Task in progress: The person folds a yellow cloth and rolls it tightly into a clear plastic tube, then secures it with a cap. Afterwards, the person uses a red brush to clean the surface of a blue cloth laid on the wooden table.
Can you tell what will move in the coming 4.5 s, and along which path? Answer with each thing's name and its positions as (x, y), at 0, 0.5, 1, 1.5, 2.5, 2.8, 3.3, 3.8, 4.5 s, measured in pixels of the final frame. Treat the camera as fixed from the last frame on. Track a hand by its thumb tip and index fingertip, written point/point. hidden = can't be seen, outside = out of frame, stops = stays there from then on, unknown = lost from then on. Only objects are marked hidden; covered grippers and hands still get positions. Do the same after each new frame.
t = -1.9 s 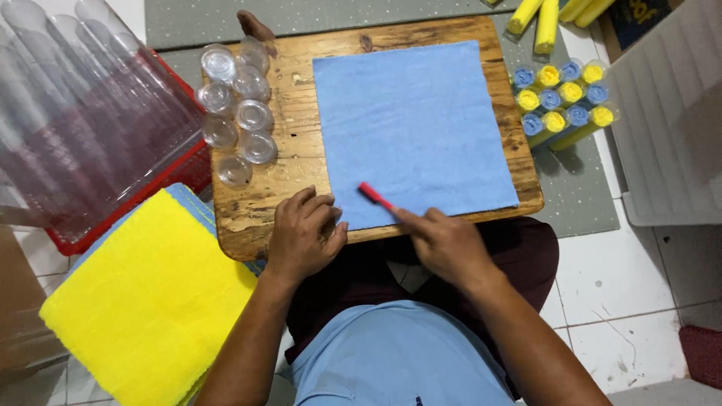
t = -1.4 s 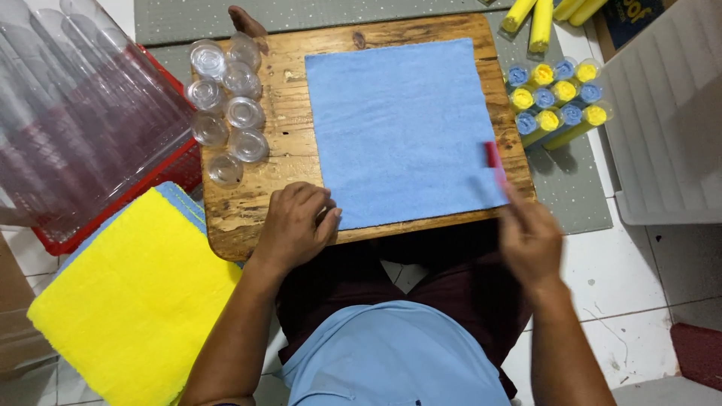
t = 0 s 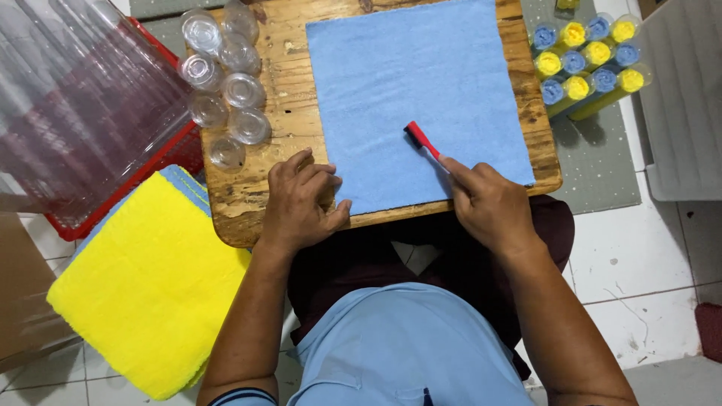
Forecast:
red brush with black bristles: (434, 152) (413, 141) (434, 122) (430, 145) (468, 154) (521, 139) (488, 133) (393, 140) (444, 126)
left hand: (350, 202)/(339, 185) (351, 204)/(340, 185) (350, 205)/(340, 184) (348, 203)/(342, 177) (355, 208)/(344, 169) stops
right hand: (453, 187)/(435, 169) (435, 175)/(411, 157) (452, 161)/(430, 139) (451, 180)/(436, 163) (494, 184)/(480, 163) (532, 176)/(520, 150) (506, 172)/(492, 152) (419, 171)/(396, 151) (463, 160)/(444, 141)

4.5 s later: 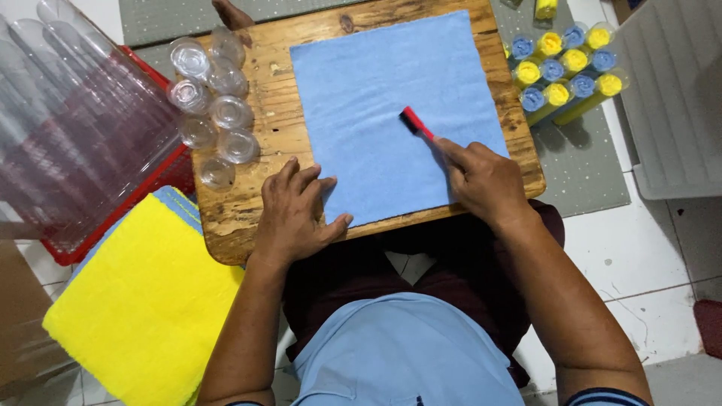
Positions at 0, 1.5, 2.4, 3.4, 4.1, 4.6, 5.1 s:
red brush with black bristles: (428, 133) (352, 156) (388, 137) (489, 103) (337, 140) (358, 126) (405, 99)
left hand: (349, 219)/(333, 181) (338, 186)/(325, 165) (333, 184)/(322, 154) (333, 186)/(323, 150) (330, 175)/(322, 146) (332, 175)/(321, 143) (340, 169)/(321, 138)
right hand: (448, 165)/(429, 148) (387, 178)/(363, 160) (420, 156)/(399, 141) (504, 133)/(494, 113) (369, 156)/(348, 143) (381, 147)/(359, 132) (427, 126)/(412, 111)

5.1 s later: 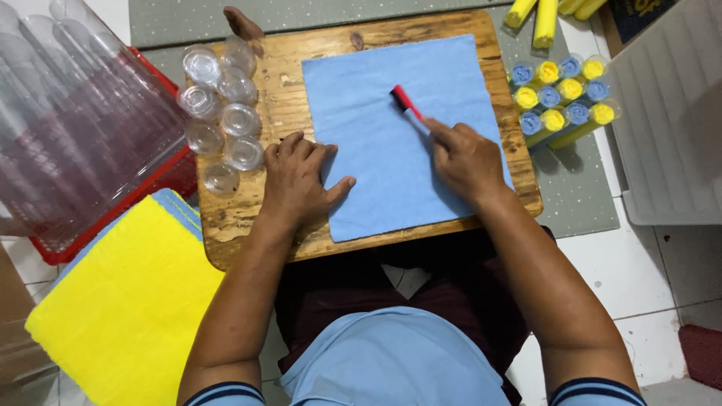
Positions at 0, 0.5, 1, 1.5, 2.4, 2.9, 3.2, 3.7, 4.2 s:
red brush with black bristles: (417, 114) (452, 117) (501, 106) (473, 93) (373, 118) (379, 105) (385, 108) (386, 115) (401, 122)
right hand: (438, 141)/(423, 126) (476, 141)/(463, 125) (510, 134)/(499, 117) (486, 128)/(475, 111) (396, 132)/(376, 126) (403, 124)/(390, 119) (404, 124)/(391, 121) (415, 128)/(400, 117) (431, 131)/(415, 123)

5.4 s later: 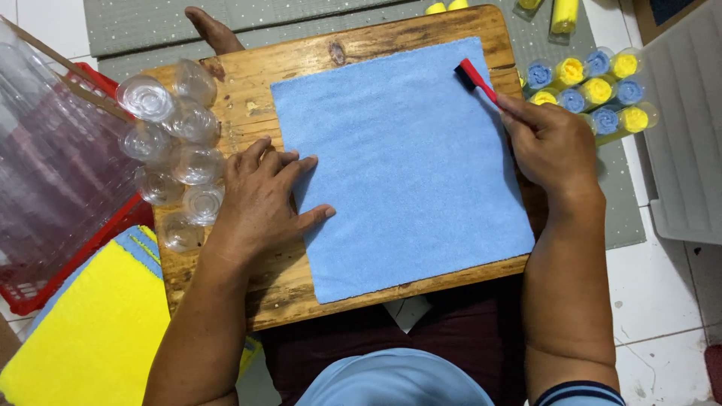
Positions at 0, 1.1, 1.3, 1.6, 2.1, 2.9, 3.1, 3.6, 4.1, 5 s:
red brush with black bristles: (491, 94) (346, 140) (330, 143) (328, 139) (350, 124) (398, 96) (391, 120) (442, 95) (475, 92) (520, 71)
left hand: (329, 215)/(310, 162) (329, 205)/(311, 161) (328, 203)/(312, 160) (332, 202)/(310, 154) (331, 178)/(308, 141) (329, 177)/(310, 140) stops
right hand: (504, 123)/(493, 106) (381, 158)/(362, 144) (363, 156)/(343, 145) (364, 149)/(348, 138) (386, 140)/(366, 127) (425, 125)/(408, 109) (423, 140)/(405, 121) (466, 123)/(450, 104) (492, 119)/(480, 96) (530, 106)/(520, 82)

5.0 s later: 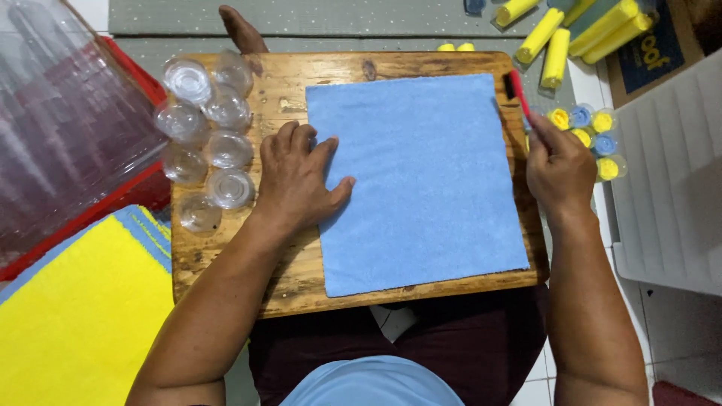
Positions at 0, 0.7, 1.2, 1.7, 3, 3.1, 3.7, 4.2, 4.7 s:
red brush with black bristles: (526, 109) (353, 100) (347, 124) (403, 100) (489, 99) (470, 113) (539, 95) (518, 228) (509, 235)
left hand: (349, 180)/(332, 140) (346, 186)/(330, 144) (346, 185)/(331, 142) (345, 184)/(332, 142) (347, 182)/(330, 140) (346, 182)/(330, 139) (347, 180)/(330, 137) (340, 218)/(337, 193) (340, 301)/(334, 283)
right hand: (532, 140)/(525, 119) (383, 127)/(364, 112) (381, 139)/(362, 126) (422, 127)/(407, 111) (499, 129)/(492, 107) (490, 136)/(482, 116) (540, 120)/(540, 99) (510, 266)/(522, 233) (518, 259)/(518, 247)

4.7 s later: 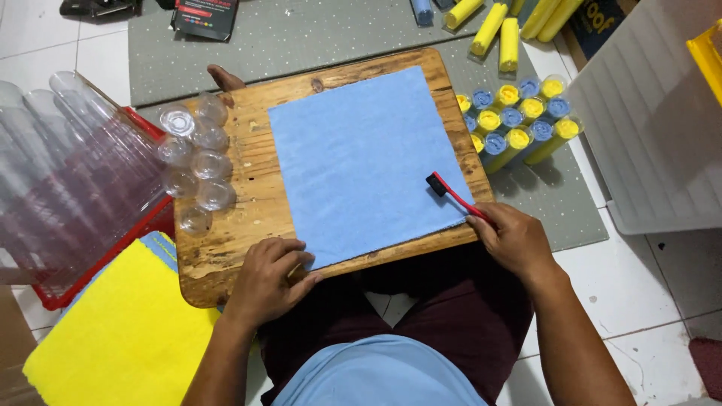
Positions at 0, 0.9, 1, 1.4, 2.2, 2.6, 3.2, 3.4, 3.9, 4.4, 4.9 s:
red brush with black bristles: (460, 200) (672, 155) outside (557, 55) (425, 30) (380, 134) (313, 253) (314, 253) (314, 259) stops
blue square cloth: (367, 165) (399, 220) (406, 250) (370, 232) (367, 171) (341, 161) stops
left hand: (319, 274)/(312, 259) (225, 258)/(207, 253) (191, 275)/(169, 269) (232, 140)/(226, 144) (275, 105)/(263, 102) (304, 217)/(298, 199) (299, 258)/(290, 226) (301, 259)/(289, 225) (297, 261)/(291, 223) (301, 260)/(293, 228) (304, 262)/(294, 229)
right hand: (472, 219)/(471, 209) (598, 172)/(605, 167) (654, 176)/(660, 170) (521, 97)/(525, 92) (427, 57)/(424, 55) (396, 155)/(390, 144) (335, 269)/(316, 255) (339, 271)/(319, 256) (341, 279)/(321, 264) stops

